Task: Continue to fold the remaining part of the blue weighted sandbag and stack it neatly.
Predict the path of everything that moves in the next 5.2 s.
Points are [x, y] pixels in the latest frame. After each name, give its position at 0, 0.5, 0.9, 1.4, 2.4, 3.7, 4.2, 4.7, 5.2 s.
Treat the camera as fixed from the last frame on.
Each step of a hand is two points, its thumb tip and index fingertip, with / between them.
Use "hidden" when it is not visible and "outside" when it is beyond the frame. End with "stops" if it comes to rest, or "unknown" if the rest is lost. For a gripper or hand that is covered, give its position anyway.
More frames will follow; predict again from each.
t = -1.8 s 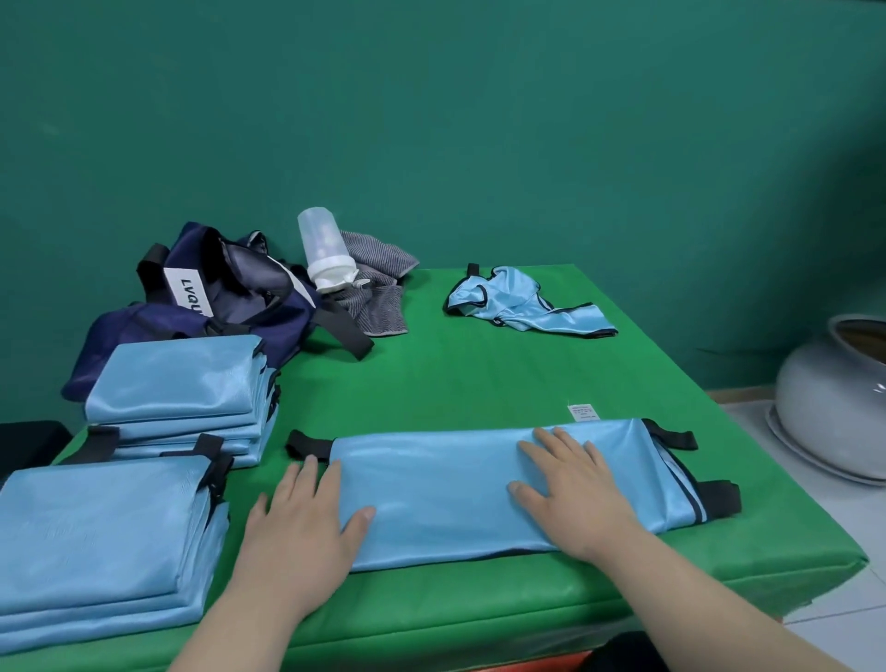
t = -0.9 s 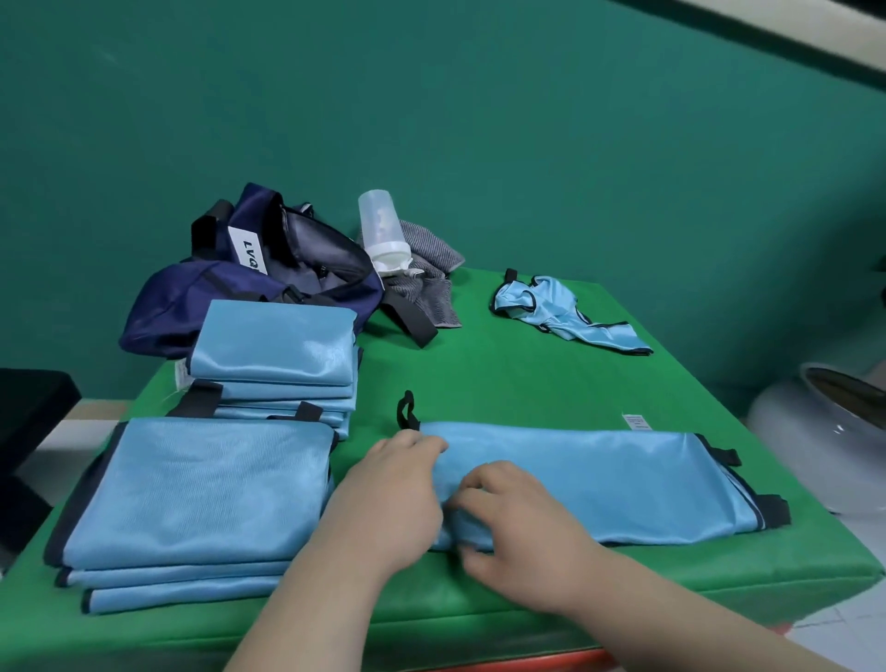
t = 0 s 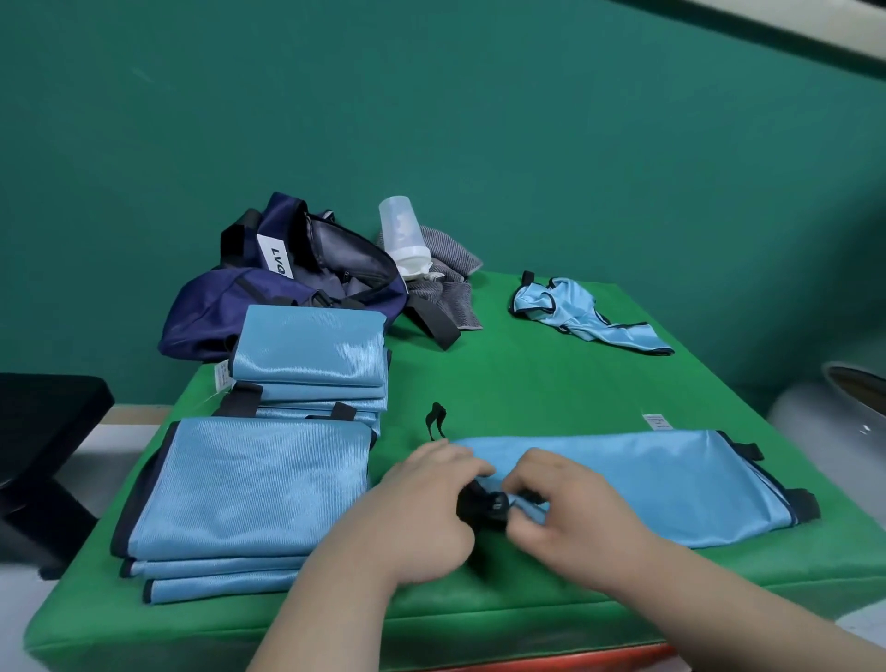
smooth light blue sandbag with black straps: [623, 488] [617, 493] [668, 462] [665, 467] [662, 483] [629, 458] [540, 431] [543, 423] [547, 426]
left hand: [452, 520]/[494, 458] [553, 560]/[550, 468] [591, 545]/[532, 399] [568, 481]/[486, 371] [534, 457]/[516, 336] [545, 307]/[517, 212] [484, 333]/[469, 291] [491, 340]/[483, 310] [486, 347]/[481, 312]
right hand: [511, 511]/[503, 507] [615, 437]/[615, 439] [674, 384]/[675, 382] [678, 401]/[681, 396] [700, 412]/[688, 390] [684, 307]/[683, 294] [558, 331]/[558, 325] [556, 342]/[556, 334] [556, 349]/[555, 335]

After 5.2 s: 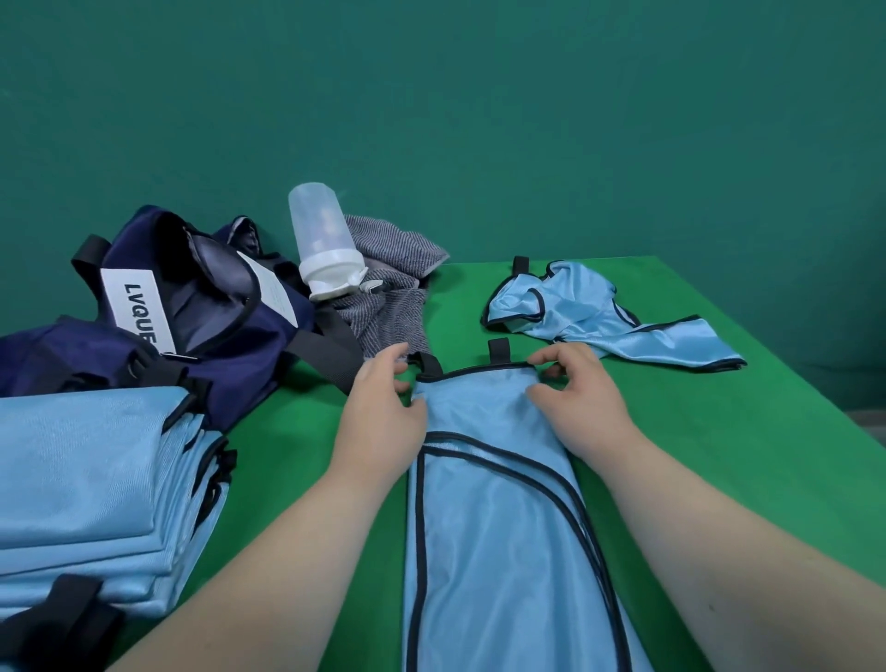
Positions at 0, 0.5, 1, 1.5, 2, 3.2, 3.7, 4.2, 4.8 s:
smooth light blue sandbag with black straps: [505, 533] outside outside outside outside outside outside outside outside
left hand: [417, 396]/[407, 342] [412, 601]/[426, 559] outside outside outside outside outside outside outside
right hand: [533, 386]/[529, 365] [602, 569]/[597, 538] outside outside outside outside outside outside outside

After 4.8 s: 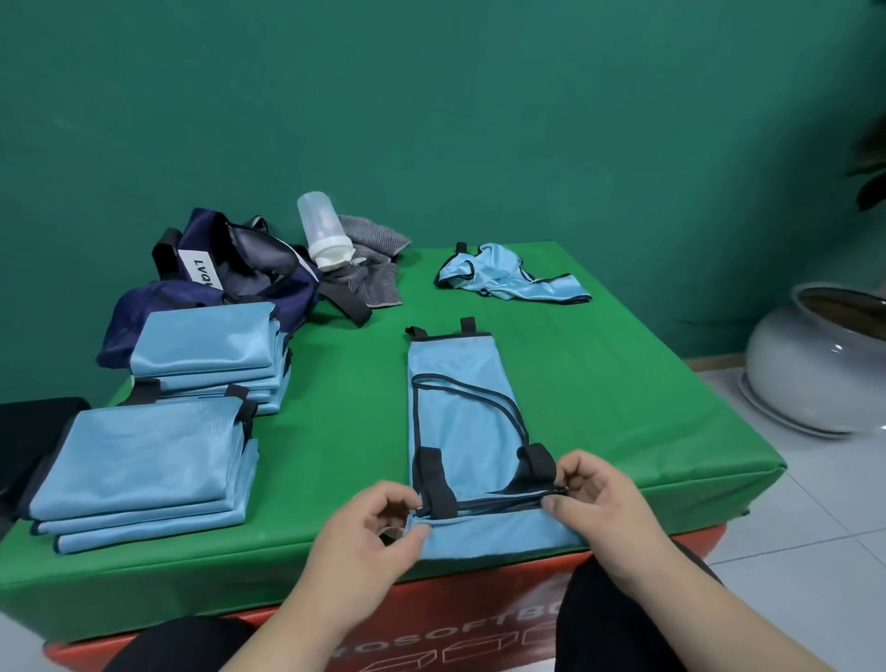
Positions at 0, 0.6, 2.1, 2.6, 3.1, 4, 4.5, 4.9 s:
smooth light blue sandbag with black straps: [471, 446] [471, 463] [461, 418] [455, 432] [455, 432] [453, 429] [447, 420] [455, 444]
left hand: [424, 530]/[425, 508] [423, 527]/[418, 500] [453, 405]/[443, 362] [449, 426]/[428, 363] [442, 459]/[440, 419] [428, 497]/[436, 464] [416, 469]/[424, 464] [415, 487]/[409, 478]
right hand: [538, 506]/[553, 491] [556, 505]/[570, 492] [454, 395]/[455, 357] [453, 402]/[449, 364] [480, 448]/[474, 404] [518, 477]/[502, 464] [507, 474]/[503, 452] [525, 475]/[526, 466]

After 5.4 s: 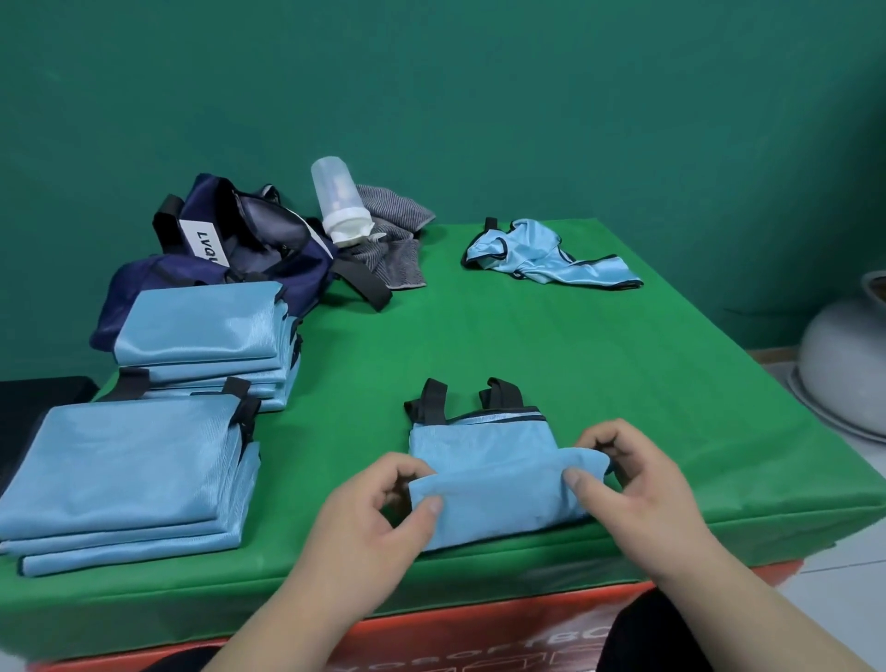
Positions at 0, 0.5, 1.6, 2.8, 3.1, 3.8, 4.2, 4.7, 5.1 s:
smooth light blue sandbag with black straps: [494, 481] [486, 450] [485, 461] [488, 529] [484, 525] [307, 509] [75, 442] [128, 448] [151, 446]
left hand: [439, 499]/[437, 477] [425, 419]/[426, 417] [466, 457]/[459, 399] [434, 496]/[435, 470] [433, 501]/[435, 470] [212, 495]/[217, 457] outside [55, 404]/[52, 359] [115, 449]/[126, 389]
right hand: [565, 476]/[575, 459] [527, 409]/[534, 397] [499, 456]/[524, 390] [524, 476]/[510, 454] [528, 481]/[516, 465] [393, 449]/[396, 429] [148, 384]/[150, 356] [179, 410]/[185, 381] [135, 467]/[177, 392]

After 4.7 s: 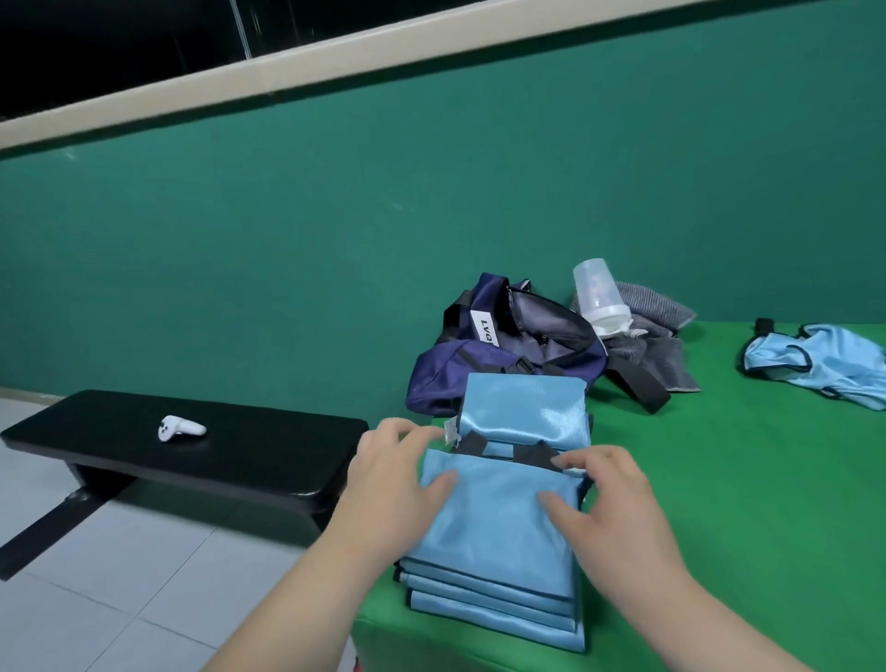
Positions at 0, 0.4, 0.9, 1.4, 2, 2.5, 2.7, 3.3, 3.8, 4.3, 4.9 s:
crumpled light blue sandbag with black trim: [838, 363] [838, 363] [838, 363] [838, 363] [838, 363] [858, 381] [864, 383] [837, 379] [844, 399] [877, 472] [863, 530]
left hand: [452, 469]/[446, 429] [478, 516]/[478, 461] [484, 525]/[463, 451] [739, 555]/[710, 471] [859, 489]/[834, 446] [857, 491]/[830, 471] [852, 511]/[833, 500] [845, 506]/[824, 490] [839, 513]/[830, 498] [864, 619]/[856, 578] outside
right hand: [539, 496]/[549, 471] [522, 545]/[519, 474] [550, 537]/[558, 457] [772, 525]/[754, 470] outside outside outside outside outside outside outside

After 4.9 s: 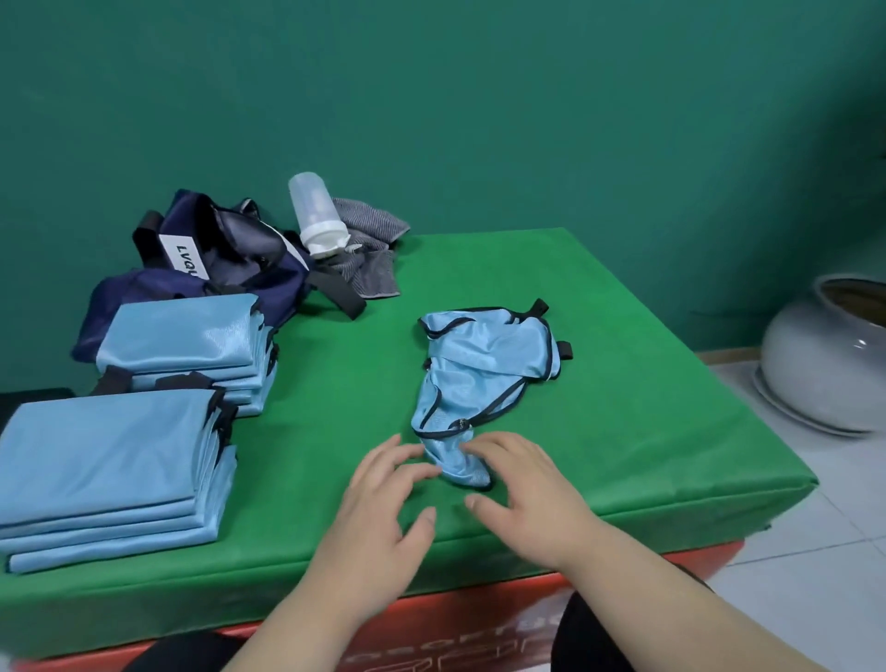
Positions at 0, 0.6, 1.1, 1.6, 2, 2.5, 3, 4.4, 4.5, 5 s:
crumpled light blue sandbag with black trim: [475, 377] [467, 379] [455, 409] [456, 412] [438, 416] [434, 412] [433, 413] [445, 463] [437, 466] [365, 565]
left hand: [430, 509]/[439, 472] [432, 477]/[439, 472] [422, 491]/[439, 459] [448, 478]/[445, 480] [414, 488]/[415, 480] [398, 461]/[399, 461] [429, 496]/[443, 452] [416, 424]/[430, 402] [413, 390]/[423, 384] [470, 309]/[448, 326]
right hand: [467, 497]/[458, 446] [494, 427]/[480, 396] [479, 477]/[449, 453] [525, 456]/[500, 417] [514, 455]/[490, 421] [520, 448]/[497, 412] [514, 448]/[499, 408] [483, 409]/[476, 419] [478, 393]/[469, 401] [384, 624]/[515, 435]

